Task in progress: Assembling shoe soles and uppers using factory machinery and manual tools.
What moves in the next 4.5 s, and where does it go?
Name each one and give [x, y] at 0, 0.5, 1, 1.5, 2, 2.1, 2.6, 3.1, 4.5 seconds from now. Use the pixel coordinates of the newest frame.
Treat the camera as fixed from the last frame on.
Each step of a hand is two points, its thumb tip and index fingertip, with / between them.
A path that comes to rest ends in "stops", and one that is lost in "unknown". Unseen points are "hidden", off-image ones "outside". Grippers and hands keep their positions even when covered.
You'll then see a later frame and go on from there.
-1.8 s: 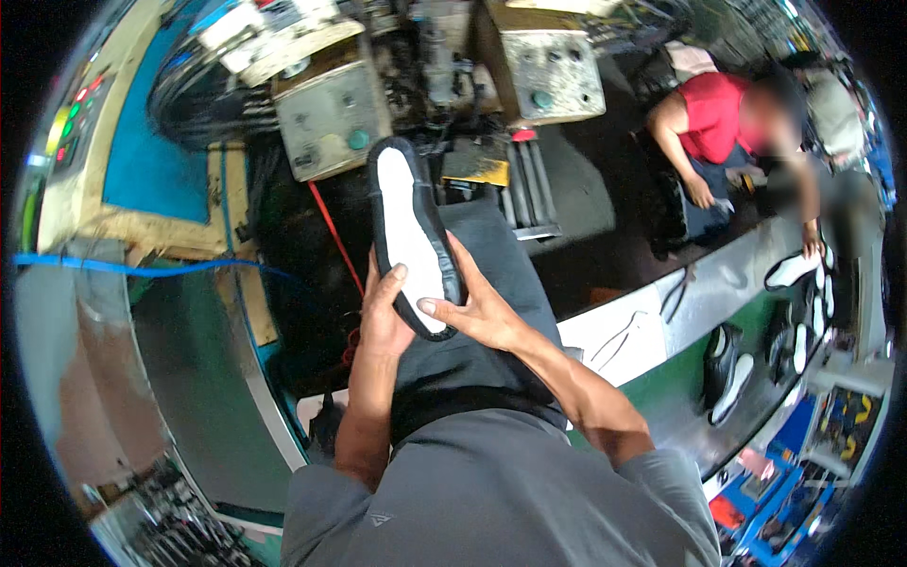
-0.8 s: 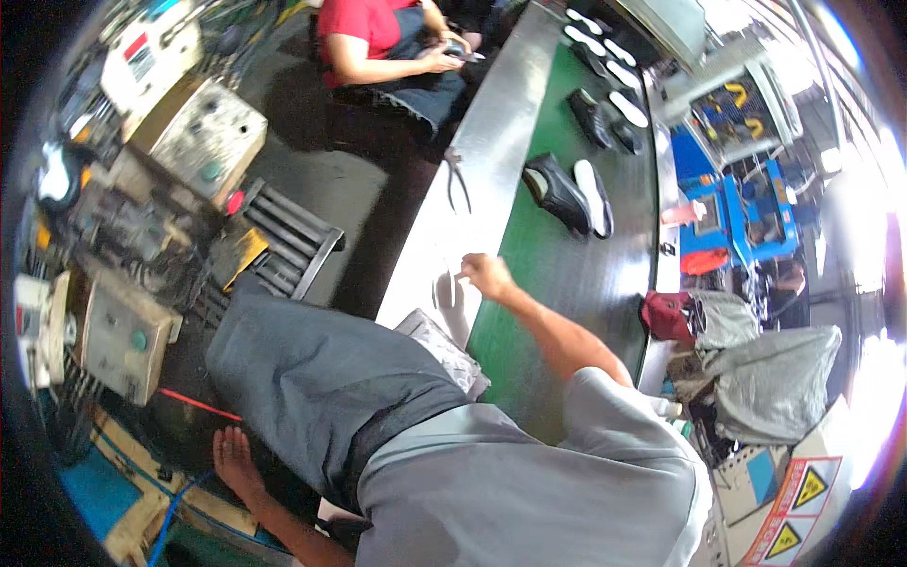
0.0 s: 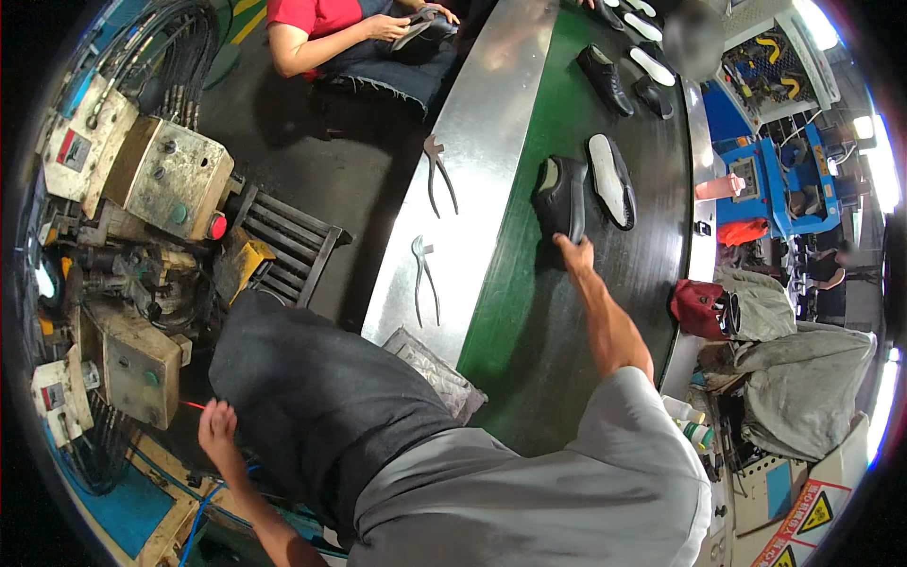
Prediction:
black shoe with white insole: [45, 279] [45, 279] [45, 279] [45, 279] [45, 279] [45, 279] [45, 279] [45, 279] [185, 463]
black shoe with white insole: [561, 203] [416, 311] [261, 438] [272, 432] [221, 474] [234, 475] [226, 463] [229, 383] [64, 300]
left hand: [216, 408]/[215, 396] [321, 270]/[342, 259] [220, 396]/[205, 374] [230, 389]/[222, 373] [260, 507]/[190, 440] [274, 495]/[212, 448] [247, 480]/[199, 431] [204, 354]/[202, 341] [193, 471]/[207, 431]
right hand: [557, 238]/[571, 236] [459, 370]/[476, 323] [317, 434]/[313, 379] [260, 396]/[255, 356] [323, 434]/[262, 399] [325, 431]/[267, 403] [313, 432]/[254, 388] [324, 407]/[276, 399] [109, 327]/[75, 314]

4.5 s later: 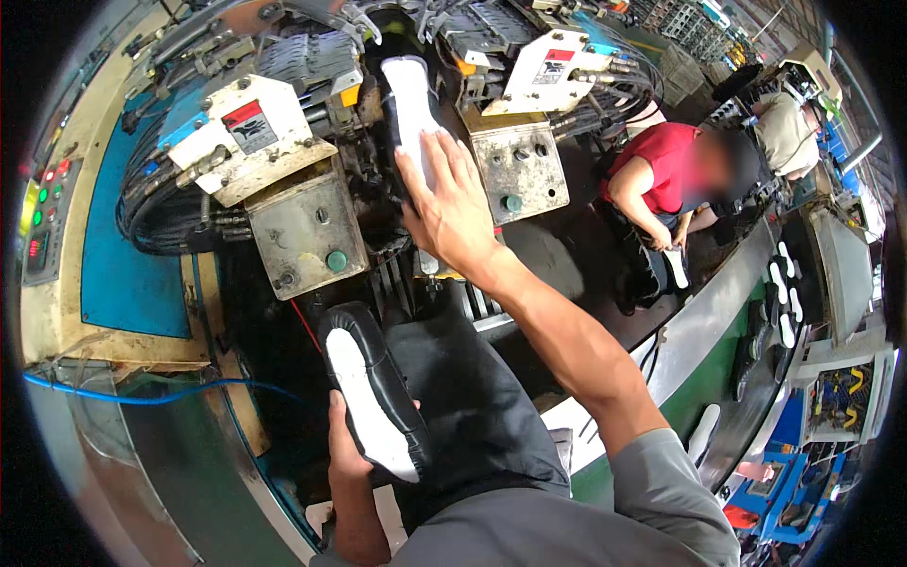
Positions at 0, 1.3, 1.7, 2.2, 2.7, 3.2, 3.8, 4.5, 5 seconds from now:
black shoe with white insole: [373, 394] [427, 350] [442, 408] [261, 471] hidden hidden hidden hidden hidden
black shoe with white insole: [414, 125] hidden hidden [427, 157] stops
black shoe with white insole: [703, 434] [703, 434] [703, 434] [703, 434] [703, 434] [703, 434] [690, 459] [661, 436] [518, 437]
left hand: [328, 390]/[382, 375] [370, 333]/[384, 318] [412, 414]/[389, 372] [265, 458]/[252, 449] [305, 373]/[301, 356] [490, 392]/[495, 379] [489, 368]/[493, 358] [610, 437]/[610, 390] [468, 421]/[477, 400]
right hand: [412, 206]/[405, 149] [437, 412]/[442, 338] [437, 435]/[450, 368] [455, 448]/[444, 418] [538, 400]/[531, 390] [638, 499]/[647, 503] [646, 464]/[663, 475] [620, 429]/[628, 412] [535, 406]/[514, 407]

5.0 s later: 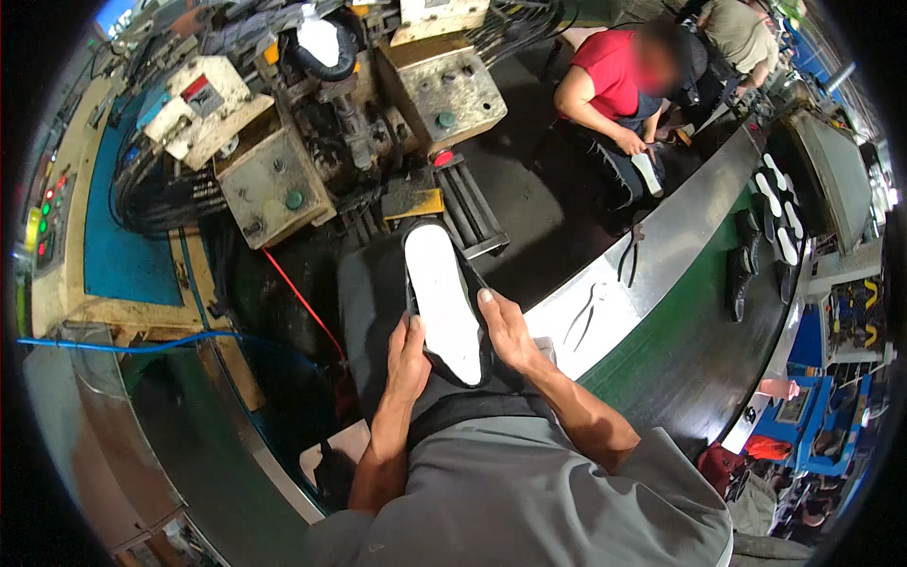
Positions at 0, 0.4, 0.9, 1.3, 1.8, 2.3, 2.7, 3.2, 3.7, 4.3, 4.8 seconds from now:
black shoe with white insole: [320, 43] [320, 43] [320, 43] [320, 43] [320, 43] [320, 43] [320, 43] [320, 43] [320, 43] [290, 143] [329, 302]
black shoe with white insole: [444, 302] [429, 321] [439, 319] [441, 319] [437, 312] [455, 311] [459, 301] [454, 290] [473, 214] [344, 51] [329, 72]
left hand: [417, 316]/[430, 299] [399, 270]/[399, 244] [413, 282]/[400, 254] [409, 276]/[399, 251] [402, 279]/[401, 250] [411, 274]/[415, 256] [437, 298]/[424, 279] [441, 343]/[434, 310] [352, 199]/[341, 186] [255, 168]/[311, 157] [306, 297]/[334, 294]
right hand: [485, 293]/[471, 303] [449, 323]/[457, 278] [418, 311]/[428, 252] [421, 312]/[427, 250] [420, 305]/[413, 236] [440, 278]/[428, 243] [450, 303]/[461, 260] [478, 372]/[462, 323] [493, 319]/[489, 270] [365, 143]/[344, 91] [346, 156]/[350, 93]

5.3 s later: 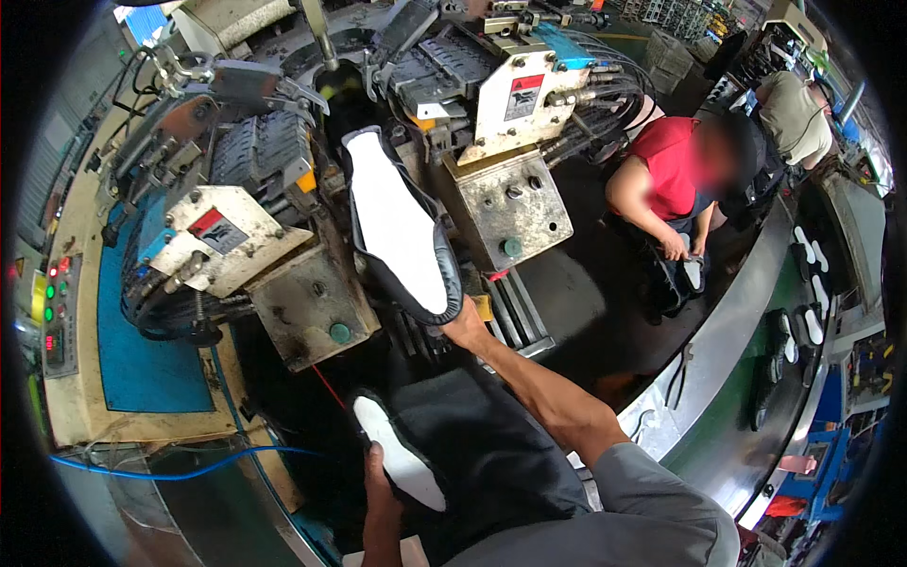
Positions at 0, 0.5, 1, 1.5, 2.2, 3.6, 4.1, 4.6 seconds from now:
black shoe with white insole: [400, 454] [411, 442] [406, 445] [409, 441] [425, 432] hidden hidden hidden
black shoe with white insole: [398, 227] [399, 217] [370, 169] [349, 118] hidden [434, 171] stops
left hand: [371, 446]/[386, 436] [382, 437]/[394, 427] [379, 436]/[390, 428] [380, 428]/[390, 422] [393, 425]/[416, 405] [484, 424]/[481, 400] [551, 447]/[559, 434] [387, 414]/[390, 406]
right hand: [427, 313]/[432, 280] [397, 303]/[387, 234] [371, 243]/[354, 183] [343, 185]/[332, 129] [465, 449]/[459, 415] [645, 466]/[640, 464] [635, 528]/[639, 534] [745, 408]/[756, 413]

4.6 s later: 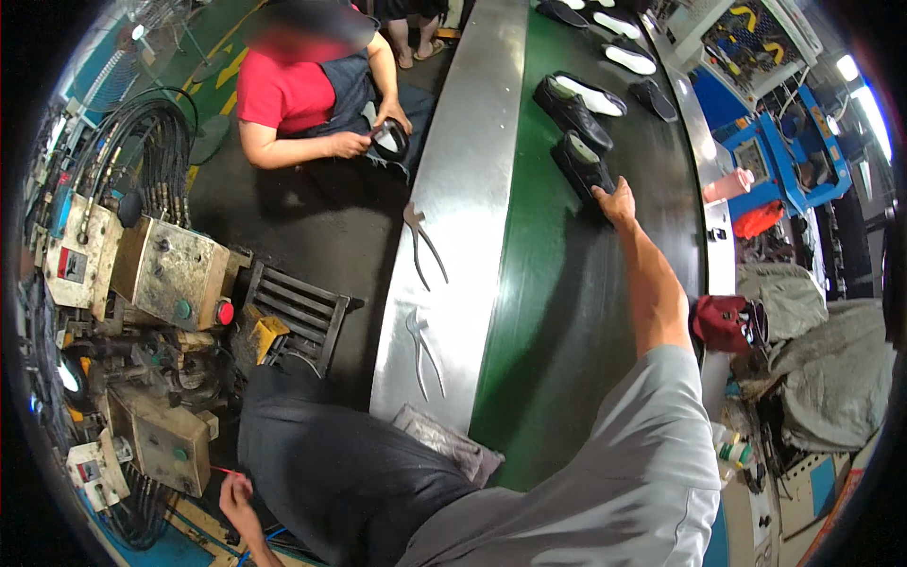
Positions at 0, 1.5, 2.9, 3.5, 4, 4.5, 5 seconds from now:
black shoe with white insole: [585, 173] [516, 362] [302, 491] [298, 501] [291, 507] [308, 493] [320, 483]
left hand: [237, 485]/[238, 477] [329, 424]/[324, 401] [257, 467]/[249, 438] [244, 479]/[237, 454] [247, 496]/[235, 465] [252, 475]/[244, 449] [260, 471]/[258, 446]
right hand: [587, 188]/[611, 180] [512, 353]/[524, 343] [319, 484]/[305, 450] [265, 493]/[251, 443] [268, 500]/[248, 448] [273, 488]/[246, 443] [269, 473]/[252, 433]

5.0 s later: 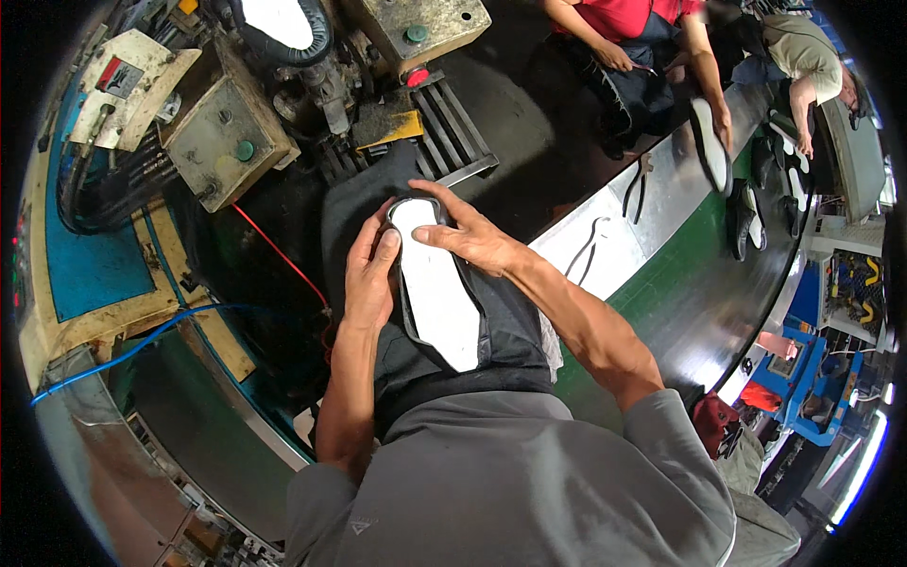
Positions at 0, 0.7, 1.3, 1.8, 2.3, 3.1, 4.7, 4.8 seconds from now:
black shoe with white insole: [279, 23] [279, 23] [279, 23] [283, 27] [272, 267] [332, 294] [353, 247] [356, 235]
black shoe with white insole: [437, 286] [437, 268] [447, 224] [433, 60] [280, 3] [297, 18] outside outside
left hand: [393, 227]/[396, 203] [428, 302]/[415, 265] [385, 242]/[391, 220] [244, 6]/[265, 11] [243, 281]/[272, 246] [309, 300]/[313, 282] [292, 243]/[363, 220] [301, 224]/[364, 207]
right hand: [416, 235]/[410, 185] [464, 315]/[483, 250] [469, 311]/[456, 250] [433, 171]/[409, 92] [278, 66]/[258, 21] [375, 39]/[368, 15] [250, 36]/outside [240, 20]/outside

